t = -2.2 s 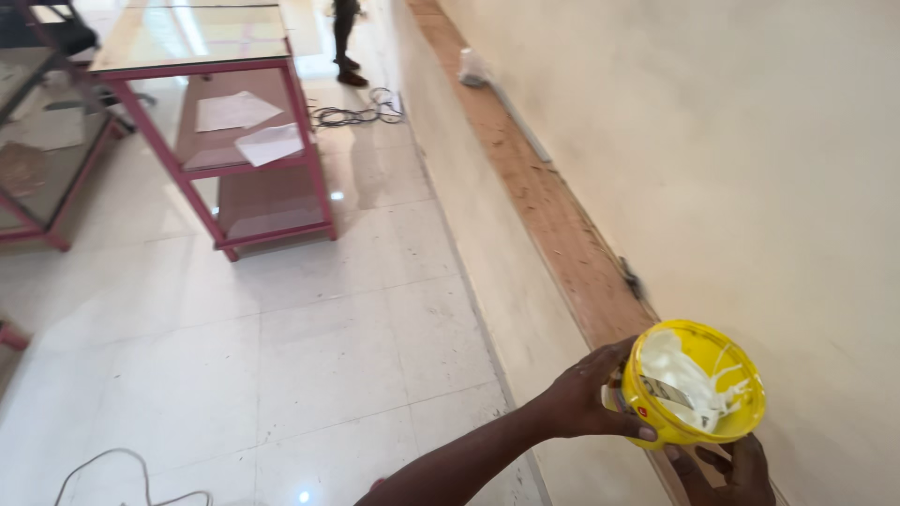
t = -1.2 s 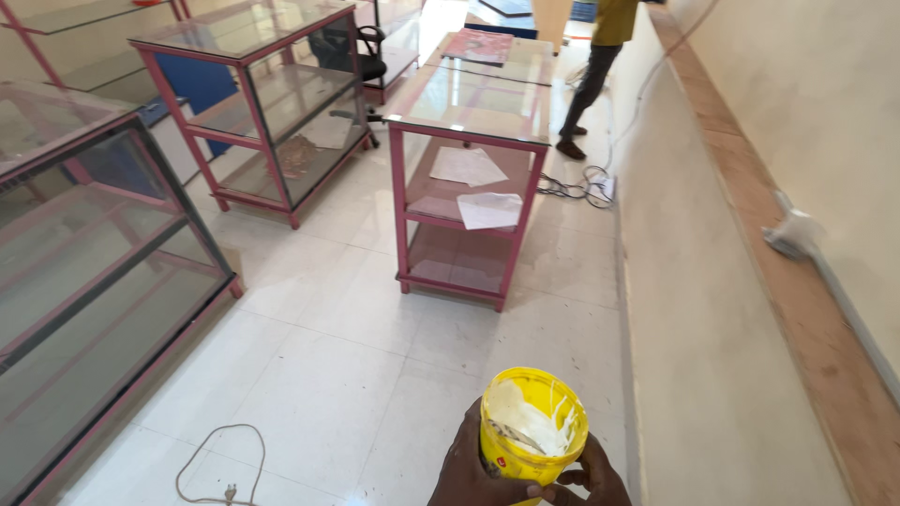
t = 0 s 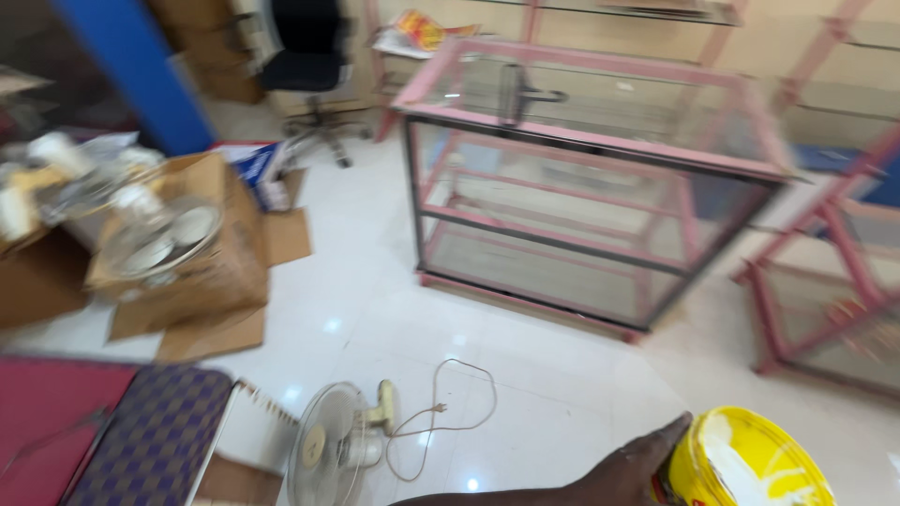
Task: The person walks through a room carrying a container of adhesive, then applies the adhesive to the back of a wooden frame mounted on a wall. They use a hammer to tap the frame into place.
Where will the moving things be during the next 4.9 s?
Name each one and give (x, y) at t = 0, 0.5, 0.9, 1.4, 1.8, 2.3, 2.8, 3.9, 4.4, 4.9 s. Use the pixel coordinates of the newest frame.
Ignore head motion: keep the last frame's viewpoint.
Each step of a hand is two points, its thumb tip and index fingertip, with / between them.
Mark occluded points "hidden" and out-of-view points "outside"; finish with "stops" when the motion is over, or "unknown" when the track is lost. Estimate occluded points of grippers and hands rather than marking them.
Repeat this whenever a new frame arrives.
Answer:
yellow adhesive tub: (742, 467) (658, 361) (600, 305) (527, 333) (463, 368) (363, 334) (289, 393) outside outside outside
flat white spreader strip: hidden hidden hidden (512, 337) (444, 364) (356, 325) (290, 381) hidden hidden outside
left hand: outside/(680, 415) (640, 395)/(603, 341) (568, 337)/(545, 292) (477, 344)/(492, 298) (411, 363)/(461, 317) (327, 312)/(393, 311) (271, 354)/(336, 371) outside outside outside
right hand: (600, 437)/(653, 382) (577, 373)/(613, 317) (566, 351)/(625, 316) (479, 370)/(544, 356) (406, 376)/(474, 399) (330, 312)/(358, 360) (271, 359)/(259, 429) outside outside outside

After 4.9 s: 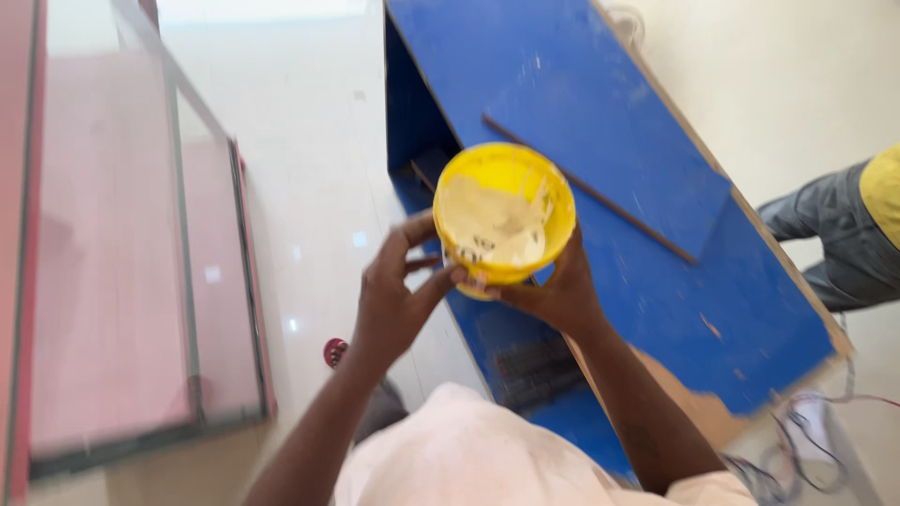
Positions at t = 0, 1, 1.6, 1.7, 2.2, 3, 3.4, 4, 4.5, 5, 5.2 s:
yellow adhesive tub: (502, 216) (446, 52) (494, 28) (502, 33) (574, 18) outside outside outside outside outside outside
flat white spreader strip: (485, 246) (438, 62) (481, 33) (488, 38) (562, 23) outside outside outside outside outside outside
left hand: (462, 273)/(436, 220) (440, 71)/(423, 28) (470, 27)/outside (475, 31)/outside (560, 9)/outside outside outside outside outside outside outside
right hand: (492, 291)/(545, 202) (434, 85)/(474, 55) (468, 58)/(516, 45) (474, 61)/(516, 53) (547, 46)/(588, 31) outside outside outside outside outside outside

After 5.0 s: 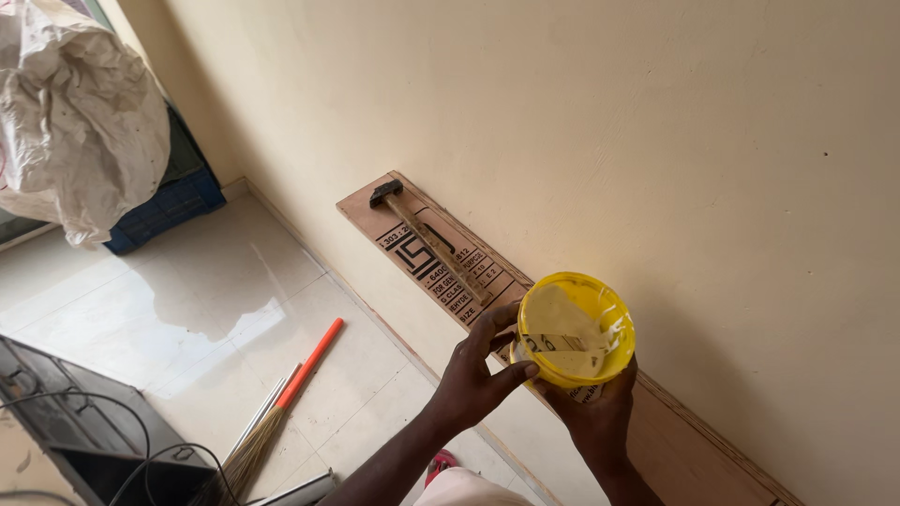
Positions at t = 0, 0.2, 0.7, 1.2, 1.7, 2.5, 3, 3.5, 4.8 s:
yellow adhesive tub: (574, 332) (543, 289) (563, 304) (560, 275) (538, 249) (515, 188) stops
flat white spreader strip: (555, 343) (531, 295) (545, 308) (533, 289) (598, 272) (706, 312) outside hidden hidden
left hand: (537, 367)/(522, 306) (508, 312)/(502, 254) (487, 260)/(488, 255) (493, 302)/(533, 226) (509, 289)/(526, 218) (506, 197)/(529, 166) unknown
right hand: (540, 379)/(605, 330) (506, 332)/(568, 298) (576, 351)/(617, 339) (512, 275)/(527, 263) (634, 260)/(638, 262) (668, 350)/(687, 343) outside unknown

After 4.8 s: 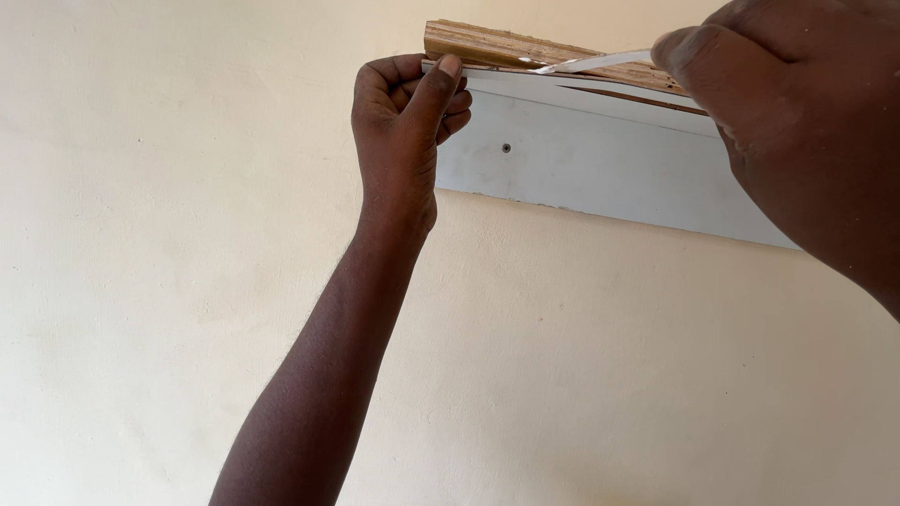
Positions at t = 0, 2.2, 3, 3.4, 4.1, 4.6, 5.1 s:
flat white spreader strip: (612, 60) (867, 498) hidden hidden outside outside outside
left hand: (448, 62)/(428, 65) outside/(574, 447) outside outside outside outside outside
right hand: (684, 48)/(666, 44) outside outside outside outside outside outside

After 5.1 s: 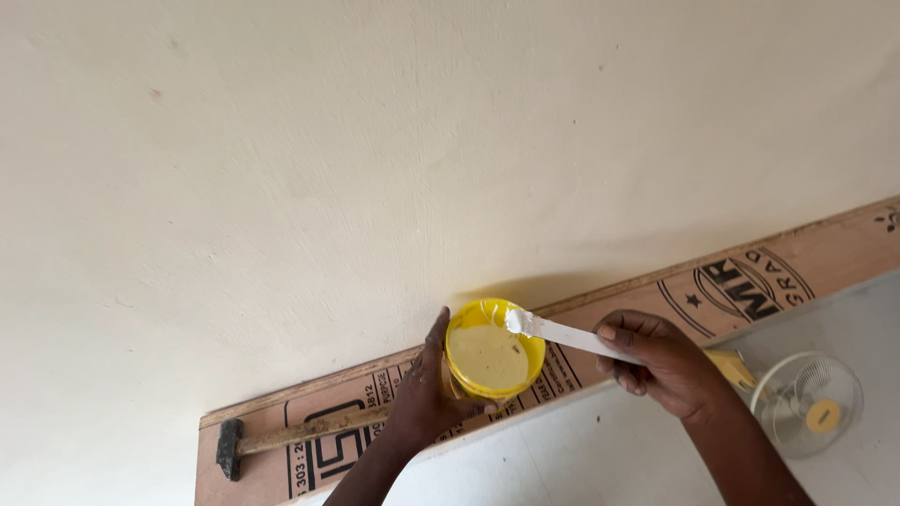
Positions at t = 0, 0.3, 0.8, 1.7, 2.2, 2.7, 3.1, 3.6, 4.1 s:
flat white spreader strip: (570, 336) (601, 277) (523, 196) hidden hidden hidden hidden hidden hidden
left hand: (495, 410)/(438, 310) (396, 365)/(371, 305) unknown
right hand: (607, 326)/(605, 338) (649, 294)/(618, 292) unknown

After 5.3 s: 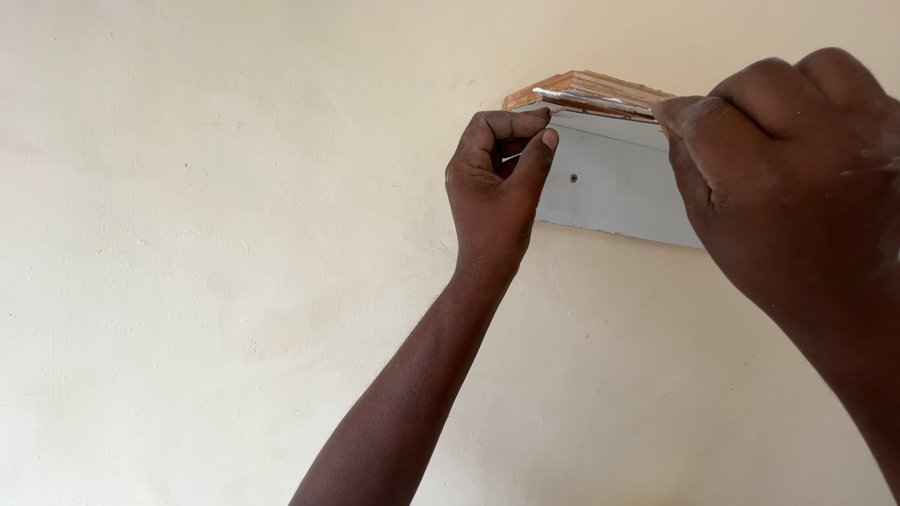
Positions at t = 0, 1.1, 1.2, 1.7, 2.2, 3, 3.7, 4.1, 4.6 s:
flat white spreader strip: (612, 101) (796, 134) (799, 134) (769, 131) (762, 244) (612, 224) (700, 131) (729, 125) (706, 133)
left hand: (546, 134)/(537, 130) (576, 144)/(572, 118) (578, 143)/(573, 119) (587, 134)/(585, 107) (592, 127)/(582, 109) (557, 114)/(547, 100) (531, 132)/(525, 120) (537, 135)/(532, 124) (546, 122)/(534, 118)
right hand: (674, 115)/(695, 124) outside/(892, 123) outside/(898, 126) outside (745, 283)/(772, 273) (617, 258)/(624, 252) (766, 140)/(745, 145) (800, 140)/(806, 145) (793, 150)/(793, 160)

